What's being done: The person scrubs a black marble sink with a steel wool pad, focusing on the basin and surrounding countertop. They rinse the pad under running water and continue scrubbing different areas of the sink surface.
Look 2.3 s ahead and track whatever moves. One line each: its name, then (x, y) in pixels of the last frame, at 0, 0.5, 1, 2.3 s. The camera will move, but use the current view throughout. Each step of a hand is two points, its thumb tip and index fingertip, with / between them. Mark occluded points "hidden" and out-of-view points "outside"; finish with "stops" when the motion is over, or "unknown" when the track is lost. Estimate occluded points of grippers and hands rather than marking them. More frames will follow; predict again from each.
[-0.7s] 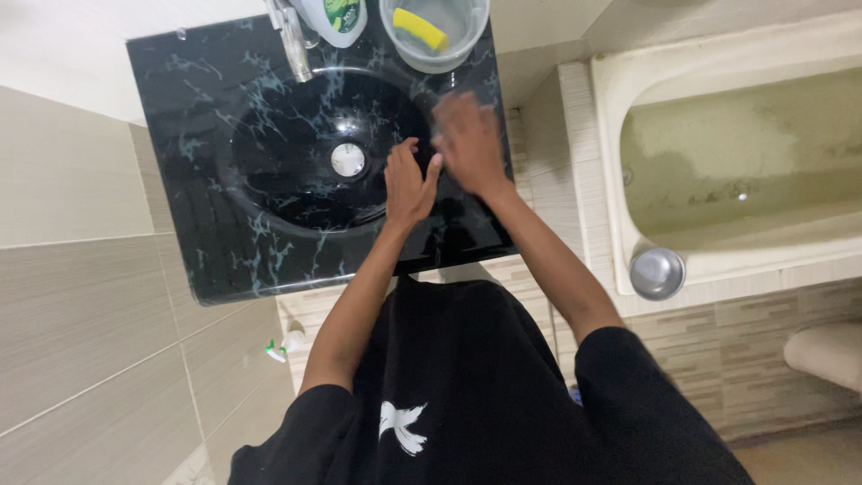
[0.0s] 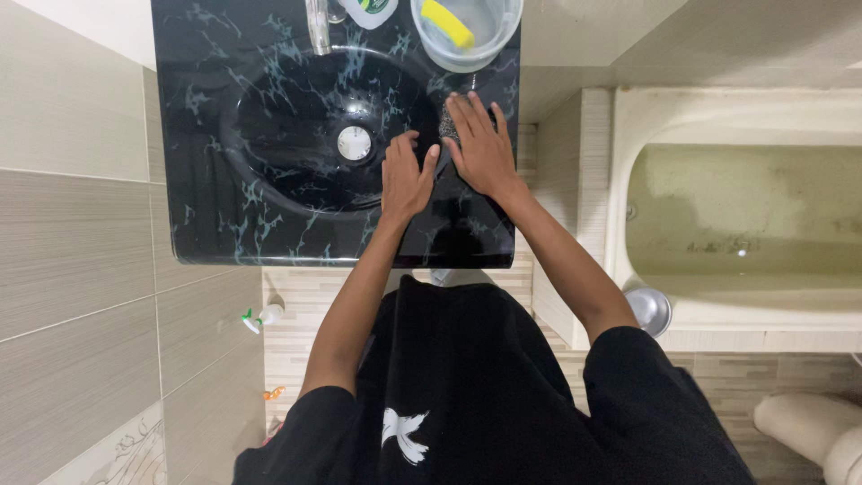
steel wool pad: (455, 121) (503, 97) (470, 102) (474, 100)
left hand: (435, 147)/(414, 132) (439, 151)/(416, 137) (442, 152)/(418, 137) (409, 79)/(399, 66)
right hand: (453, 133)/(461, 94) (473, 110)/(493, 78) (464, 120)/(472, 83) (474, 96)/(504, 60)

